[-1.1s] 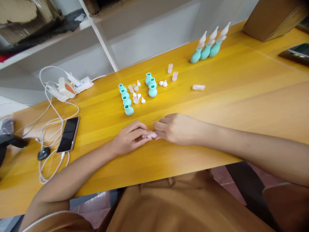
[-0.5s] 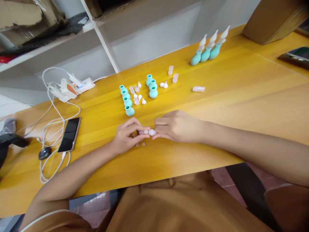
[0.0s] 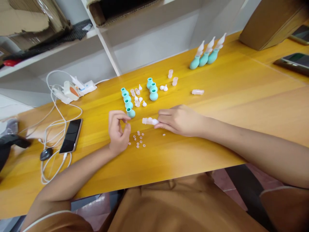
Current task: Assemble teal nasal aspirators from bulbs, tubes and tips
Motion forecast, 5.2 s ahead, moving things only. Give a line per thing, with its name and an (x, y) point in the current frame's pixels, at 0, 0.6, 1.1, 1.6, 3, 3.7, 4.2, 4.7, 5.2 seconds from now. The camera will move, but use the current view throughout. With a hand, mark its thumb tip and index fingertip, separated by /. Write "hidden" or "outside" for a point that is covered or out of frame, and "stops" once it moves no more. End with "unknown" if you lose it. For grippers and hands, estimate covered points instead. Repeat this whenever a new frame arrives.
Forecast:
teal bulb: (131, 113) (133, 115) (135, 124) (137, 129) (141, 133) (141, 134) (140, 134) (141, 137) (139, 132)
clear plastic tube: (147, 121) (147, 122) (148, 121) (150, 128) (151, 132) (152, 134) (151, 134) (153, 138) (151, 132)
white pointed tip: (155, 122) (155, 122) (156, 122) (157, 128) (157, 133) (157, 136) (157, 136) (158, 138) (157, 133)
left hand: (129, 122)/(129, 120) (135, 117)/(130, 113) (141, 126)/(142, 118) (148, 133)/(147, 126) (150, 135)/(147, 128) (151, 138)/(147, 131) (151, 140)/(147, 132) (152, 144)/(148, 136) (151, 138)/(146, 129)
right hand: (155, 127)/(161, 123) (155, 128)/(161, 124) (155, 127)/(161, 123) (154, 135)/(160, 126) (154, 133)/(163, 131) (155, 132)/(162, 132) (155, 133)/(162, 133) (155, 135)/(162, 134) (152, 137)/(161, 131)

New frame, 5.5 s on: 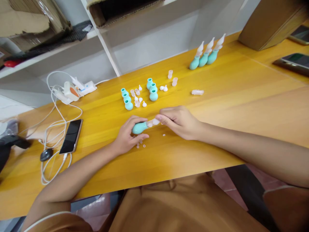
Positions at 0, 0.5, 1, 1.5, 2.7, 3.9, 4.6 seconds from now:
teal bulb: (139, 128) (171, 80) (181, 66) (185, 66) hidden (181, 68) (181, 68)
clear plastic tube: (150, 124) (176, 67) (185, 56) (189, 56) hidden (184, 59) (184, 59)
white pointed tip: (156, 121) (179, 62) hidden hidden (188, 52) stops
white pointed tip: (162, 88) (162, 88) (162, 88) (162, 88) (162, 88) (153, 119) (151, 124)
left hand: (150, 137)/(147, 120) (143, 128)/(147, 121) (145, 134)/(150, 128) (146, 134)/(151, 129) (141, 146)/(150, 143) (145, 131)/(144, 130) (147, 132)/(144, 131)
right hand: (157, 116)/(167, 126) (177, 48)/(192, 65) (185, 40)/(200, 55) (189, 43)/(198, 48) (166, 89)/(168, 84) (156, 119)/(161, 116) (153, 125)/(157, 120)

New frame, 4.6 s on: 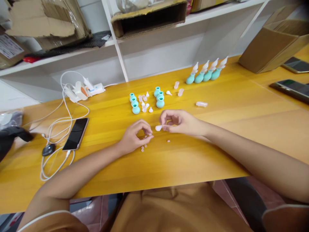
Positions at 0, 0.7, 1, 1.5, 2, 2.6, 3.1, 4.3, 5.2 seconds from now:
white pointed tip: (158, 128) (154, 131) (154, 133) (155, 134) (155, 136) (155, 140) (155, 131) (157, 129) (157, 129)
left hand: (153, 136)/(151, 134) (152, 137)/(148, 133) (155, 140)/(149, 134) (157, 143)/(150, 135) (158, 144)/(151, 134) (158, 148)/(154, 137) (154, 139)/(150, 128) (146, 132)/(150, 132) (144, 138)/(151, 136)
right hand: (161, 130)/(164, 125) (156, 130)/(159, 128) (156, 132)/(158, 130) (157, 133)/(158, 130) (156, 135)/(158, 132) (156, 138)/(158, 135) (157, 132)/(159, 129) (179, 106)/(172, 108) (199, 106)/(199, 108)

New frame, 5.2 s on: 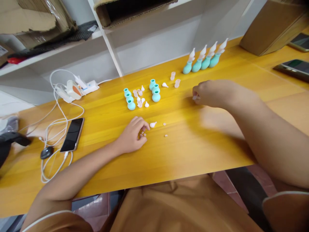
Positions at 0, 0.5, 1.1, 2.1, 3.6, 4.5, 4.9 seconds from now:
clear plastic tube: (196, 98) (179, 98) (174, 100) (154, 127) (153, 126) (145, 124) (145, 125)
left hand: (141, 135)/(147, 132) (144, 137)/(149, 135) (144, 137)/(149, 133) (146, 134)/(145, 133) (149, 132)/(146, 127) (146, 127)/(146, 123) (146, 128)/(146, 124)
right hand: (196, 97)/(197, 99) (182, 100)/(181, 99) (176, 104)/(174, 101) (153, 128)/(148, 124) (155, 129)/(150, 124) (159, 123)/(153, 121) (153, 129)/(150, 125)

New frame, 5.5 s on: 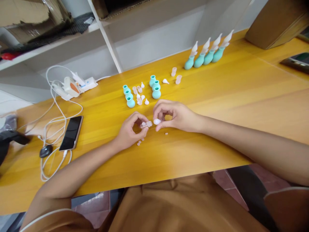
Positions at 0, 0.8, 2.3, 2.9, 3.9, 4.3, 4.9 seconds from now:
white pointed tip: (157, 121) (157, 123) (156, 124) (156, 125) (155, 127) (155, 125) (157, 124)
left hand: (147, 127)/(147, 123) (150, 128)/(147, 125) (148, 129)/(146, 122) (150, 132)/(146, 128) (151, 134)/(143, 130) (151, 133)/(143, 128) (130, 117)/(132, 102)
right hand: (155, 131)/(157, 121) (153, 130)/(150, 121) (153, 132)/(150, 120) (154, 132)/(150, 123) (153, 135)/(150, 124) (153, 129)/(164, 131) (157, 124)/(169, 129)

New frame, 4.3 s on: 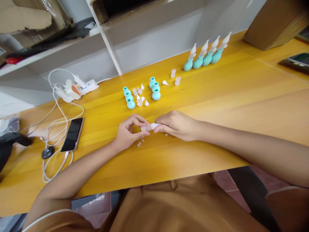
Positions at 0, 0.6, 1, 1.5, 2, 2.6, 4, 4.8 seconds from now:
white pointed tip: (154, 126) (157, 125) (156, 125) (157, 120) (157, 125) (159, 129) (155, 130) hidden
clear plastic tube: (146, 128) (149, 128) (149, 128) (149, 122) (150, 126) (151, 130) (151, 130) (151, 133)
teal bulb: (131, 104) (131, 104) (131, 104) (134, 123) (137, 128) (139, 130) (141, 132) (143, 133)
left hand: (151, 135)/(143, 129) (131, 119)/(132, 103) (130, 115)/(131, 104) (142, 123)/(136, 118) (149, 130)/(144, 125) (150, 133)/(146, 128) (151, 135)/(147, 128) (153, 138)/(147, 131)
right hand: (153, 130)/(163, 132) (156, 125)/(168, 131) (155, 126)/(166, 131) (156, 119)/(169, 126) (154, 129)/(164, 130) (153, 137)/(156, 127) (153, 134)/(158, 128) (153, 136)/(161, 135)

